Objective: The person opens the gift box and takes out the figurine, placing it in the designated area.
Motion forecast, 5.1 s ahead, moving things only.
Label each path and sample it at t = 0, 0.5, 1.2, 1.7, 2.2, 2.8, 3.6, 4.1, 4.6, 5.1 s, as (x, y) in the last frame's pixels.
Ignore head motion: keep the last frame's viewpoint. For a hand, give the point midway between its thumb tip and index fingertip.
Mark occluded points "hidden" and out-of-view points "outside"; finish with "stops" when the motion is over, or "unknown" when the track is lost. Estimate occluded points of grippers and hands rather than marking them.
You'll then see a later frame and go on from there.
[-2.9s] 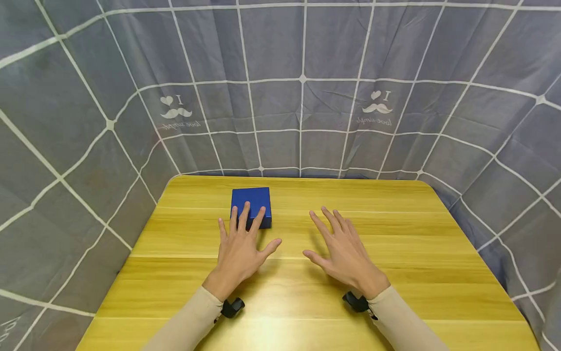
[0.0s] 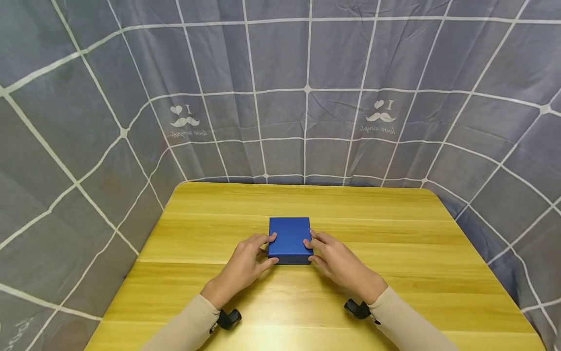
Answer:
blue gift box lid: (290, 237) (302, 241) (313, 245) (313, 244) (314, 245) (315, 245) (315, 240) (314, 231) (305, 222) (294, 214)
blue gift box base: (290, 245) (302, 249) (313, 251) stops
left hand: (274, 248) (285, 252) (295, 255) (294, 249) (295, 247) (297, 247) (298, 241) (295, 233) (287, 217) (275, 207)
right hand: (304, 250) (317, 257) (329, 263) (330, 251) (324, 247) (326, 248) (326, 241) (326, 233) (319, 224) (310, 215)

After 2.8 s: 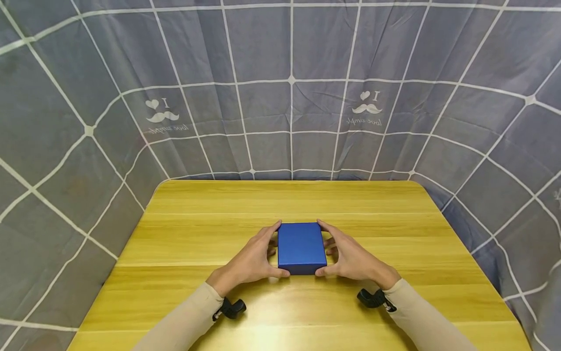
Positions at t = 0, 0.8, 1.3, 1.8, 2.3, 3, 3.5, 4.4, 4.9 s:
blue gift box lid: (302, 244) (301, 239) (300, 230) (290, 220) (279, 213) (260, 206) (247, 206) (239, 215) (236, 221)
left hand: (284, 247) (284, 241) (281, 233) (272, 216) (259, 206) (239, 198) (226, 204) (218, 221) (215, 228)
right hand: (313, 246) (313, 240) (313, 231) (305, 222) (295, 213) (276, 205) (264, 210) (251, 228) (245, 233)

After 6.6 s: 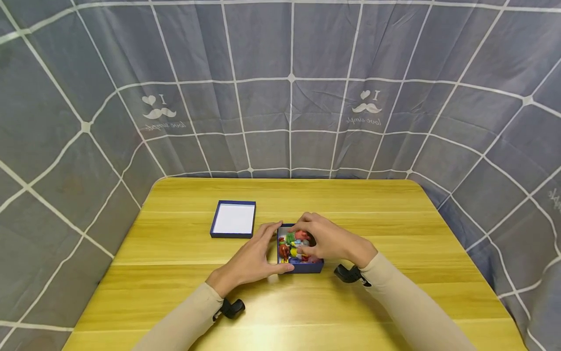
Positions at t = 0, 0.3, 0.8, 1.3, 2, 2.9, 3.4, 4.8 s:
pink and green pig figurine: (295, 237) (295, 237) (295, 237) (296, 235) (296, 235) (297, 227) (298, 228) (307, 226)
right hand: (290, 241) (294, 244) (298, 237) (301, 235) (298, 230) (299, 223) stops

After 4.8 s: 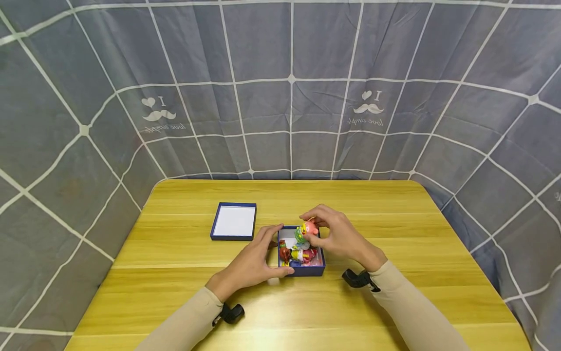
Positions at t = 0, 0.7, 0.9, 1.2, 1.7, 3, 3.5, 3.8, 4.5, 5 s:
pink and green pig figurine: (307, 230) (320, 224) (324, 222) (329, 219) stops
right hand: (300, 229) (314, 225) (318, 222) (324, 218) (328, 218) (329, 219) (327, 218) (325, 219) (318, 226) (312, 231)

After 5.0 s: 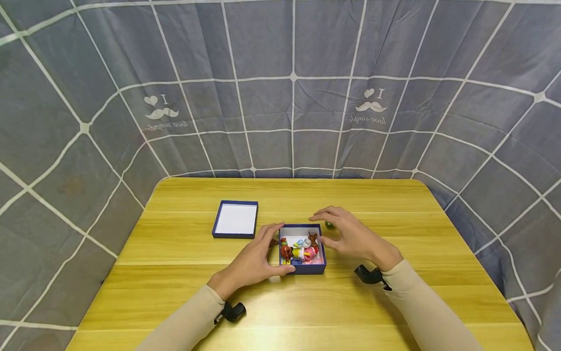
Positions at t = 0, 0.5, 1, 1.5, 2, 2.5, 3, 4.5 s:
right hand: (312, 230) (304, 237) (298, 244) (294, 246) (292, 248) (292, 245) (292, 242) (298, 239)

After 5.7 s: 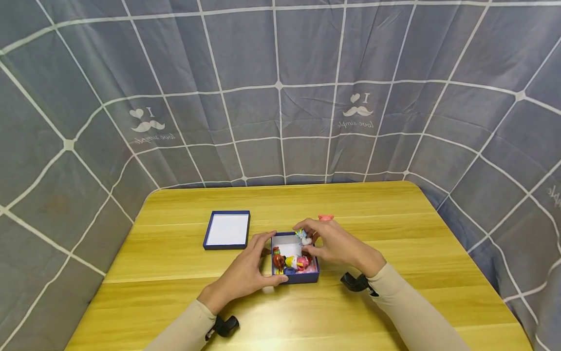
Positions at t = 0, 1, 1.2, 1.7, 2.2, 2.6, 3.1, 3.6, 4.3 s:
light blue unicorn figurine: (303, 237) (315, 232) (318, 233) (331, 230) (345, 226) (347, 225) stops
right hand: (296, 241) (309, 235) (312, 235) (325, 232) (338, 228) (341, 225) stops

